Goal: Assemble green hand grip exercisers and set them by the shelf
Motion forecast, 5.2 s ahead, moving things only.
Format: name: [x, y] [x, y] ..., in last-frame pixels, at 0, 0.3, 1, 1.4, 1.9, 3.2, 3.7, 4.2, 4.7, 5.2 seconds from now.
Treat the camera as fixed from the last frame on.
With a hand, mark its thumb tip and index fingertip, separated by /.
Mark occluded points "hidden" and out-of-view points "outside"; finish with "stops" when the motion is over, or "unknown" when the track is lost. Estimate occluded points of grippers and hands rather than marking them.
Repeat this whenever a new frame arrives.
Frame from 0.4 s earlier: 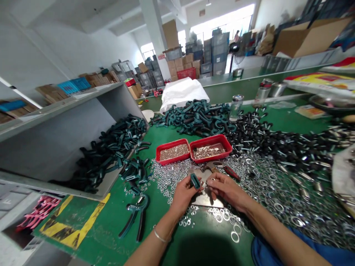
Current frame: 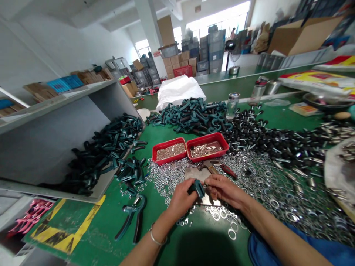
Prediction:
short green grip handle: [197, 188] [189, 177] [209, 187] [194, 182] [193, 179] [197, 181] [201, 180] [197, 179] [192, 178] [189, 175]
small silver spring: [206, 185] [207, 177] [208, 177] [193, 164] [186, 161] [187, 166] [191, 163] [187, 162] [183, 161] [182, 159]
black-knobbed adjusting screw: hidden hidden hidden hidden hidden hidden [238, 140] [198, 160] [197, 166] [196, 168]
left hand: [198, 190]/[203, 184] [195, 182]/[195, 168] [211, 192]/[211, 180] [195, 169]/[195, 171] [192, 161]/[195, 164] [194, 166]/[196, 168] [196, 166]/[198, 166] unknown
right hand: [206, 180]/[209, 184] [208, 175]/[208, 173] [211, 173]/[210, 173] [229, 167]/[229, 169] [245, 166]/[245, 169] [237, 156]/[234, 154] [233, 145]/[235, 141] [197, 165]/[199, 157] [197, 168]/[197, 162] [198, 171]/[198, 167]

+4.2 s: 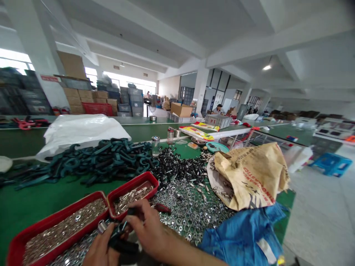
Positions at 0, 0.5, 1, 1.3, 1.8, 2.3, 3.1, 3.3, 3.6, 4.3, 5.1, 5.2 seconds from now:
short green grip handle: [130, 242] [123, 245] [116, 245] [111, 238] [109, 240] [114, 237] [114, 241] [114, 241] [115, 242] [142, 236] [129, 250] [129, 250]
wooden-handled hammer: [149, 219] [149, 219] [149, 219] [149, 219] [149, 219] [149, 219] [149, 219] [149, 219] [149, 219] [149, 219] [149, 219] [175, 238]
small silver spring: [115, 224] [109, 225] [107, 223] [115, 223] [111, 224] [116, 226] [115, 224] [116, 225] [115, 225] [131, 230] [146, 236] [146, 236]
black-knobbed adjusting screw: [131, 212] [131, 220] [130, 225] [130, 228] [127, 229] [130, 231] [126, 235] [125, 237] [126, 237] [145, 239] [137, 261] [137, 261]
right hand: [129, 220]/[132, 207] [131, 225]/[130, 216] [132, 228]/[131, 223] [131, 226]/[133, 235] [124, 237]/[130, 239] [127, 235]/[130, 259] [119, 243]/[126, 247] [124, 233]/[126, 265] [123, 237]/[123, 255] [160, 228]/[159, 224] [159, 225]/[160, 226] [159, 225]/[160, 226]

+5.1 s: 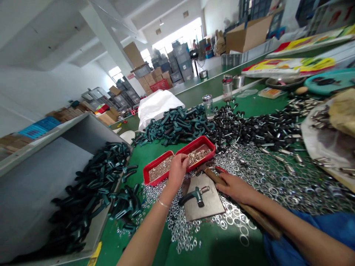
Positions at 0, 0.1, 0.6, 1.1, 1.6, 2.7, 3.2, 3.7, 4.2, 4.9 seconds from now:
short green grip handle: [192, 195] [192, 195] [196, 197] [194, 197] [194, 199] [193, 203] [193, 201] [199, 206] [205, 208] [210, 211]
long hooked green grip handle: hidden hidden hidden hidden hidden hidden hidden [157, 186] [170, 194] [191, 208]
wooden-handled hammer: [236, 199] [235, 200] [230, 182] [228, 187] [227, 194] [238, 189] stops
small silver spring: [205, 189] [205, 189] [204, 190] [203, 190] hidden [195, 184] [194, 185] [197, 181] stops
left hand: [188, 160]/[189, 159] [189, 169]/[190, 167] [194, 186]/[193, 189] [205, 209]/[188, 177] [204, 210]/[187, 177] [164, 148]/[164, 144] [162, 145]/[160, 145] [150, 171]/[149, 167] unknown
right hand: [216, 185]/[218, 185] [216, 185]/[218, 185] [228, 192]/[223, 184] [232, 201]/[216, 183] [226, 202]/[213, 185] [192, 183]/[193, 193] [191, 186]/[192, 194] [196, 181]/[194, 187] [198, 182]/[198, 189] [199, 185]/[202, 188]

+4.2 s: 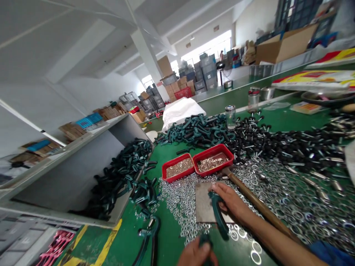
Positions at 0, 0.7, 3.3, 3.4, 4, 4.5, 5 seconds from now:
short green grip handle: [217, 212] [223, 216] [209, 207] [209, 207] [207, 208] [211, 205] [213, 204]
long hooked green grip handle: [186, 190] [204, 207] [202, 194] [202, 194] [207, 189] [211, 188] [209, 190]
right hand: [213, 185]/[213, 192] [214, 188]/[217, 192] [202, 153]/[203, 151] [208, 158]/[208, 157] [216, 183]/[219, 187] [217, 185]/[216, 186] [217, 184]/[219, 187]

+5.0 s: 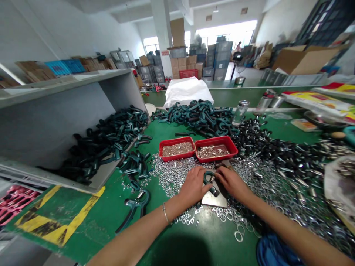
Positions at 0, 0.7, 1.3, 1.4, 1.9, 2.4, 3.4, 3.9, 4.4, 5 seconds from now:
short green grip handle: [210, 189] [212, 190] [213, 193] [213, 192] [209, 191] [193, 193] hidden hidden hidden [204, 186]
long hooked green grip handle: [207, 176] [210, 176] [189, 185] [189, 184] [204, 178] [206, 188] hidden hidden hidden [216, 188]
wooden-handled hammer: [244, 205] [244, 205] [241, 183] [239, 184] [234, 190] [271, 192] [283, 197] stops
red-handled screwdriver: hidden hidden hidden hidden [234, 177] [234, 177] [237, 175] [229, 174] [225, 174] [225, 170]
small silver spring: [212, 180] hidden hidden hidden hidden [199, 175] hidden hidden hidden [206, 172]
left hand: [213, 187]/[209, 173] [214, 179]/[211, 173] [213, 179]/[211, 173] [214, 179]/[211, 172] [206, 191]/[201, 168] [197, 182]/[197, 170] unknown
right hand: [217, 173]/[218, 175] [217, 174]/[216, 174] [237, 184]/[238, 182] [237, 187]/[236, 185] [232, 192]/[231, 192] [250, 175]/[253, 179] [240, 179]/[228, 177] [231, 178]/[222, 175] [231, 176]/[223, 178] [219, 168]/[219, 169]

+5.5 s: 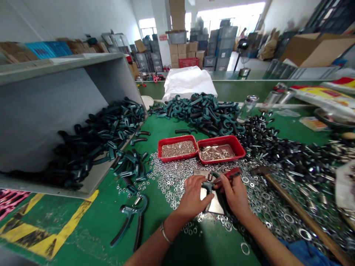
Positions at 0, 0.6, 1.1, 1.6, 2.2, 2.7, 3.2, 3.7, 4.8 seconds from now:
short green grip handle: [208, 192] [207, 191] [207, 195] [208, 195] [208, 195] [208, 195] [209, 200] [209, 204] [209, 204]
long hooked green grip handle: [220, 192] [219, 197] [220, 193] [219, 200] [219, 198] [219, 196] [223, 199] [223, 202] [224, 204]
wooden-handled hammer: [295, 206] [295, 206] [295, 206] [295, 206] [295, 206] [295, 206] [295, 206] [295, 206] [264, 208]
red-handled screwdriver: [229, 175] [213, 169] [237, 169] [235, 173] [233, 176] stops
left hand: [212, 195]/[209, 181] [212, 196]/[208, 181] [214, 198]/[210, 181] [172, 149]/[173, 151] [174, 147]/[175, 148] [190, 179]/[190, 181] [213, 186]/[210, 185] [213, 190]/[212, 190] unknown
right hand: [222, 176]/[222, 177] [208, 176]/[210, 176] [237, 173]/[239, 177] [182, 150]/[182, 150] [181, 146]/[180, 145] [220, 173]/[221, 176] [216, 186]/[215, 187] [225, 193]/[218, 190] [268, 215]/[267, 218]

